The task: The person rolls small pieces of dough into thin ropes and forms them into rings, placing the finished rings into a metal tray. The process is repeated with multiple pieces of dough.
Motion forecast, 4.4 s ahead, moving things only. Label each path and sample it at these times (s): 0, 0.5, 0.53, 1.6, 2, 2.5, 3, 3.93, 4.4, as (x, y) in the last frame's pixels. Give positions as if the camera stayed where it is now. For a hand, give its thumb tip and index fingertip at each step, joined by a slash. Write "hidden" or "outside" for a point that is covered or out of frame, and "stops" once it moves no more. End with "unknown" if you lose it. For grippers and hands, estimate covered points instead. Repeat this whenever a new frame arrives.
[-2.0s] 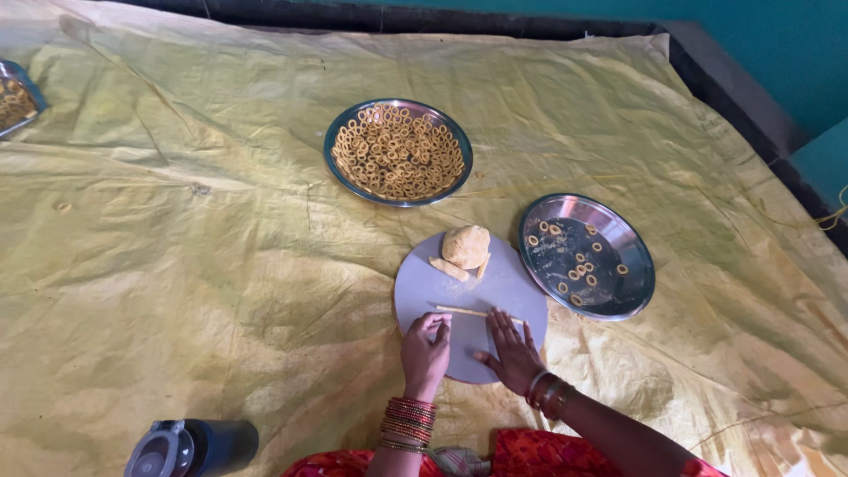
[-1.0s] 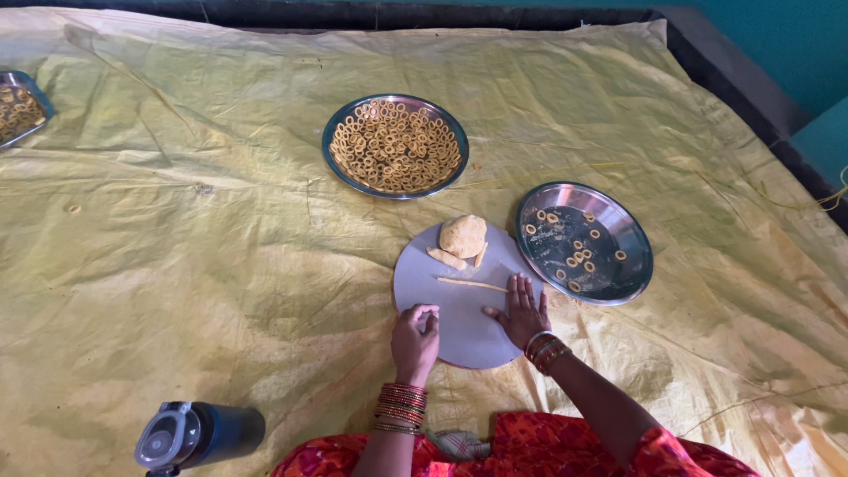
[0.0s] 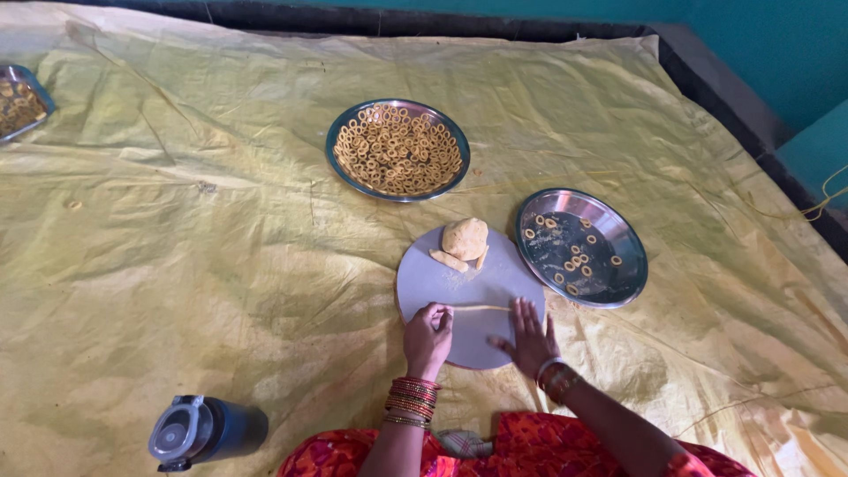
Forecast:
thin dough rope: (486, 307) (484, 315) (483, 316) (481, 301) (475, 314) (480, 325) (483, 314) (476, 308) (476, 325)
left hand: (448, 313)/(448, 312) (449, 308)/(450, 307) (450, 308)/(451, 308) (447, 299)/(441, 301) (446, 298)/(442, 298) (416, 286)/(423, 280) (430, 292)/(432, 288) (438, 293)/(435, 289) (441, 293)/(442, 292)
right hand: (492, 340)/(517, 302) (477, 357)/(504, 315) (477, 355)/(503, 314) (464, 315)/(495, 281) (458, 345)/(480, 304) (455, 364)/(482, 323) (450, 338)/(485, 305) (442, 327)/(461, 289) (440, 350)/(461, 313)

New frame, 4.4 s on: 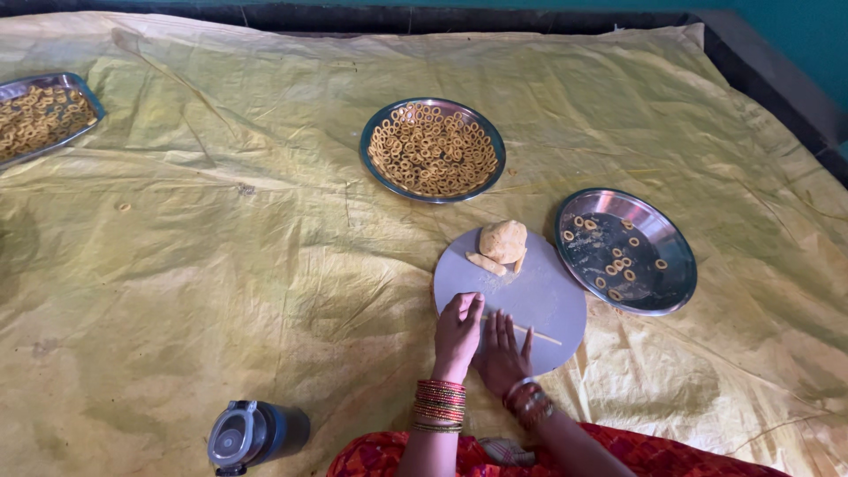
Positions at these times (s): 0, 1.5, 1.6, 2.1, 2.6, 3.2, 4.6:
left hand: (479, 295)/(479, 293) (434, 286)/(435, 278) (435, 285)/(437, 278) (438, 284)/(440, 278) stops
right hand: (474, 352)/(496, 314) (449, 327)/(465, 286) (447, 353)/(460, 309) (443, 335)/(453, 294) (453, 319)/(465, 282) (456, 326)/(473, 284) (459, 350)/(469, 308)

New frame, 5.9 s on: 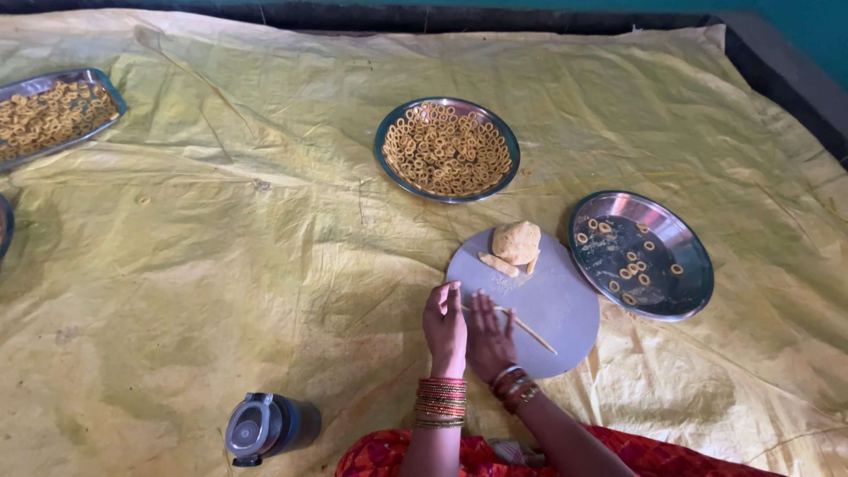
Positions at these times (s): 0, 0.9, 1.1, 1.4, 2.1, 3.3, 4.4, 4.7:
thin dough rope: (510, 317) (523, 319) (525, 303) (523, 319) (518, 312) (524, 323) (524, 331) (524, 317)
left hand: (453, 287)/(458, 283) (462, 288)/(464, 284) (458, 289)/(462, 286) (462, 291)/(464, 288) stops
right hand: (463, 339)/(476, 295) (515, 357)/(539, 318) (498, 318)/(530, 286) (496, 352)/(527, 316) (484, 337)/(516, 304) (487, 356)/(517, 316) (476, 365)/(509, 327) (475, 332)/(497, 295)

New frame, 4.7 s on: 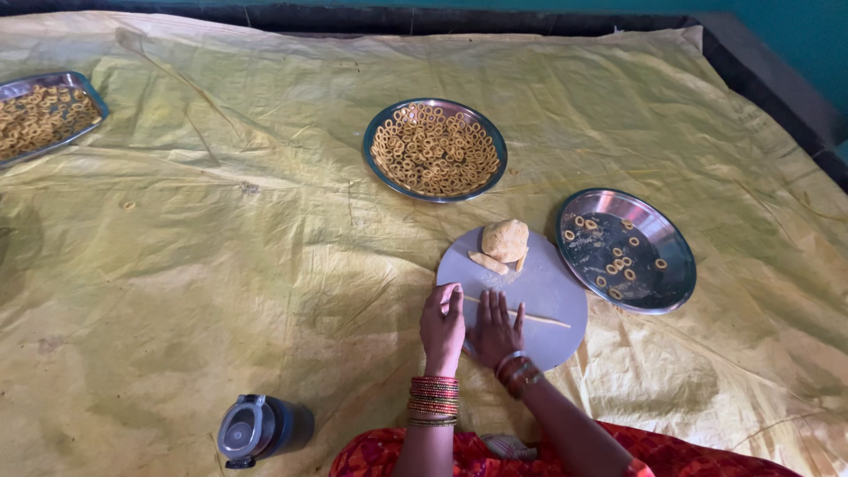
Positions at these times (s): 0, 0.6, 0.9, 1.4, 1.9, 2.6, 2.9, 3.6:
left hand: (457, 289)/(456, 284) (443, 281)/(444, 276) (439, 283)/(441, 278) (435, 281)/(438, 277) (440, 283)/(444, 279) (443, 286)/(447, 284) stops
right hand: (466, 329)/(486, 292) (446, 354)/(458, 309) (444, 324)/(459, 282) (440, 315)/(455, 275) (449, 317)/(463, 280) (440, 322)/(453, 282) (439, 350)/(454, 307) (452, 357)/(466, 311)

